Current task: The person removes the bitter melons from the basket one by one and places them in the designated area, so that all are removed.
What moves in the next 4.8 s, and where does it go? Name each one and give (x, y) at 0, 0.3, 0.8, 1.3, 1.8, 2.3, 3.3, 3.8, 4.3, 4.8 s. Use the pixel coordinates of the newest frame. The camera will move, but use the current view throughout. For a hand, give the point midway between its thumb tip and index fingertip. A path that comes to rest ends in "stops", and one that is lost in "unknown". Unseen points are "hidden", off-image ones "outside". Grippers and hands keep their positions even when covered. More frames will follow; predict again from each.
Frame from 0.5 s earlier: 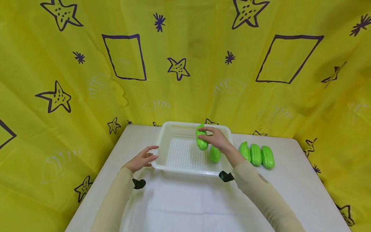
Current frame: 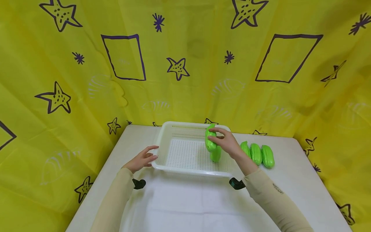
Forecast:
green bitter melon: (211, 139) (218, 142) (228, 147) (243, 156) (251, 168) (254, 177) stops
right hand: (211, 134) (219, 137) (230, 143) (246, 151) (253, 163) (254, 171) (254, 172) (254, 172) (253, 172) (257, 168)

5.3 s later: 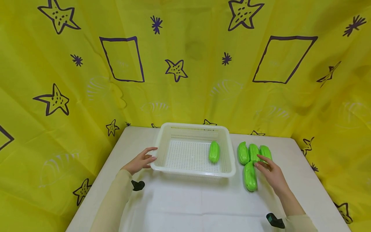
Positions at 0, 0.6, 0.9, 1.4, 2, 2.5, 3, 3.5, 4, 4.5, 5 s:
right hand: (260, 159) (258, 145) (252, 135) (239, 124) (224, 123) (218, 126) (214, 132) (212, 138) (211, 139) stops

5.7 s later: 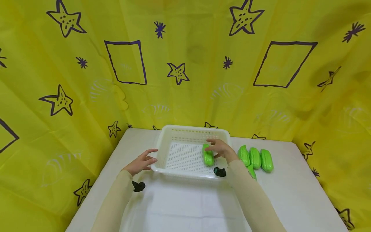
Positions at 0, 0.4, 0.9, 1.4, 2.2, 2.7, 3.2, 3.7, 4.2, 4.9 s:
green bitter melon: (208, 155) (206, 155) (204, 154) (204, 154) (204, 154) (204, 152) (205, 146) (208, 141) (218, 144) (230, 152)
right hand: (208, 145) (207, 148) (205, 148) (204, 150) (203, 150) (203, 147) (204, 142) (208, 137) (218, 140) (231, 147)

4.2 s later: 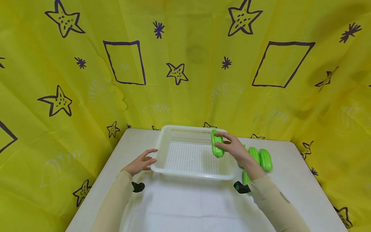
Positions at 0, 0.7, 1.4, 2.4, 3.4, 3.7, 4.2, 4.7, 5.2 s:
green bitter melon: (217, 144) (229, 151) (252, 163) (266, 182) (264, 185) stops
right hand: (217, 140) (230, 147) (254, 159) (267, 176) stops

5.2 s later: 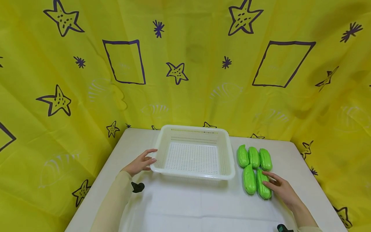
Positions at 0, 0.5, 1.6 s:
right hand: (266, 177) (267, 177) (266, 159)

